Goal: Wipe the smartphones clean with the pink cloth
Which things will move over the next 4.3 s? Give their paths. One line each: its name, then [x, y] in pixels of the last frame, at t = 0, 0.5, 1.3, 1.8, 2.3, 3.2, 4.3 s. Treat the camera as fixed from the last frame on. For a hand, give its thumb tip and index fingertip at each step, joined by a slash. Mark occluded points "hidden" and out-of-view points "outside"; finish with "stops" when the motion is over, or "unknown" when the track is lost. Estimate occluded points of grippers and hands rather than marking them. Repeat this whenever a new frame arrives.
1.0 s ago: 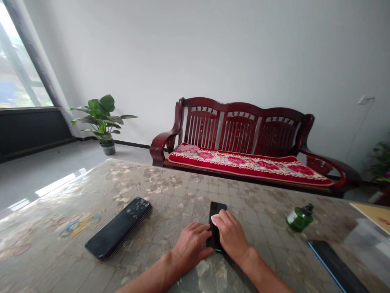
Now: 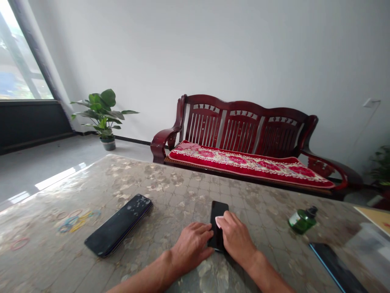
small pink cloth: [219, 221] [220, 219] [219, 214] [216, 221] [218, 229] [215, 217] [223, 202]
right hand: [225, 222]/[217, 224] [226, 221]/[218, 223] [224, 218]/[218, 219] [222, 224]/[215, 227] [224, 232]/[216, 234] [220, 222]/[213, 226] [227, 205]/[222, 208]

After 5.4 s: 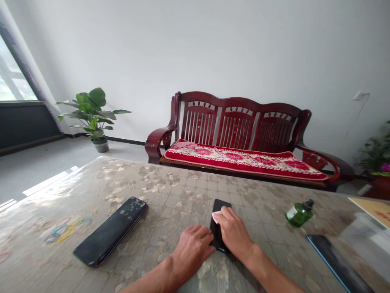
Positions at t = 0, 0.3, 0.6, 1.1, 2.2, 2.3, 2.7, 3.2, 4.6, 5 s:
dark blue smartphone: [221, 224] [221, 225] [216, 221] [216, 221] [215, 218] [215, 218] [215, 218] [216, 218] [215, 215] [217, 221]
small pink cloth: [216, 216] [223, 207] [215, 208] [220, 226] [212, 221] [212, 222] [211, 226] [219, 229] [228, 216] [219, 229]
left hand: [216, 244]/[213, 244] [214, 245]/[214, 244] [212, 247]/[214, 241] [210, 247]/[212, 238] [207, 242]/[210, 233] [207, 242]/[209, 231] [207, 241]/[213, 216] [209, 240]/[214, 227] [216, 232]/[216, 222] [206, 235]/[211, 230]
right hand: [222, 217]/[215, 221] [226, 209]/[219, 208] [220, 210]/[212, 208] [227, 226]/[217, 228] [217, 223]/[212, 228] [217, 222]/[211, 227] [216, 228]/[212, 234] [226, 232]/[217, 236] [229, 220]/[226, 213] [226, 232]/[216, 227]

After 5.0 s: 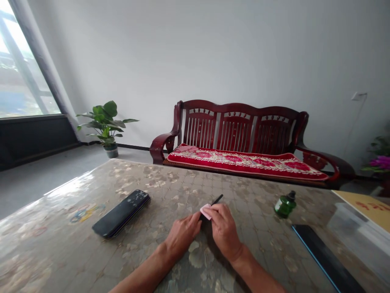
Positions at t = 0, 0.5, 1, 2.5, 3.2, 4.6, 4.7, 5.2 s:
small pink cloth: [206, 212] [220, 199] [221, 197] [217, 199] [215, 202] [207, 205] stops
left hand: [198, 221]/[202, 218] [197, 217]/[201, 214] [196, 213]/[199, 211] [196, 212]/[200, 210] stops
right hand: [211, 215]/[203, 209] [221, 203]/[214, 198] [223, 201]/[216, 196] [219, 203]/[212, 199] [219, 207]/[210, 200] [213, 208]/[204, 200] stops

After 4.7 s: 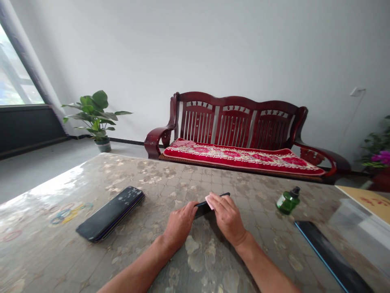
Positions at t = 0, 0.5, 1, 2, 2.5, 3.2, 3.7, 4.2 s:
dark blue smartphone: [209, 206] [208, 206] [210, 206] [208, 206] [207, 206] [209, 206] [208, 213] [213, 223]
small pink cloth: [210, 201] [210, 201] [207, 204] [209, 203] [226, 194] [233, 199] [226, 194] [218, 199]
left hand: [194, 208]/[199, 206] [194, 208]/[198, 206] [195, 208]/[199, 207] [194, 207]/[198, 205] [197, 207]/[199, 205] [201, 205]/[197, 209] [200, 214]/[203, 204] [200, 249]/[213, 221]
right hand: [216, 204]/[206, 197] [216, 205]/[207, 197] [213, 209]/[204, 200] [215, 206]/[207, 198] [231, 197]/[222, 191] [231, 197]/[226, 193] [225, 195]/[222, 190] [218, 200]/[214, 195]

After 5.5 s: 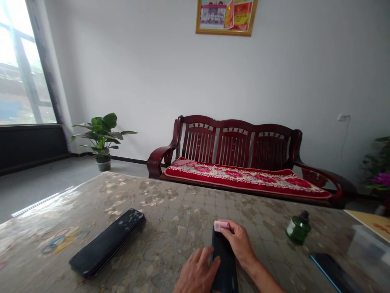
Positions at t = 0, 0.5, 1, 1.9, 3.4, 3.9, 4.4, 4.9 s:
small pink cloth: [222, 226] [225, 249] [224, 239] [220, 227] [228, 226] [229, 233] [230, 247] [223, 242]
left hand: outside/[220, 258] outside/[223, 262] outside/[224, 263] outside/[224, 263] [224, 290]/[224, 261] [223, 291]/[224, 260] [223, 289]/[225, 260] [220, 284]/[223, 273]
right hand: [220, 226]/[216, 223] [233, 252]/[220, 247] [229, 242]/[220, 245] [224, 231]/[217, 235] [234, 232]/[225, 235] [235, 239]/[227, 243] [235, 250]/[227, 255] [229, 246]/[221, 253]

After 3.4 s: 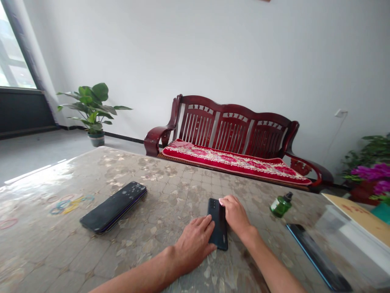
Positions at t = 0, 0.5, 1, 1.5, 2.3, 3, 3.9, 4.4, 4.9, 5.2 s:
small pink cloth: [222, 201] [223, 206] [222, 217] [217, 213] [210, 219] [216, 216] [220, 223] [223, 215] [222, 221] [220, 231]
left hand: [215, 246]/[217, 226] [214, 247]/[216, 226] [215, 246]/[217, 226] [213, 242]/[215, 235] [213, 243]/[213, 240] stops
right hand: [227, 206]/[219, 208] [227, 211]/[220, 214] [227, 219]/[219, 223] [222, 216]/[214, 221] [215, 218]/[210, 226] [221, 217]/[214, 223] [226, 224]/[218, 230] [228, 217]/[220, 220] [228, 225]/[220, 230] [226, 233]/[219, 239]

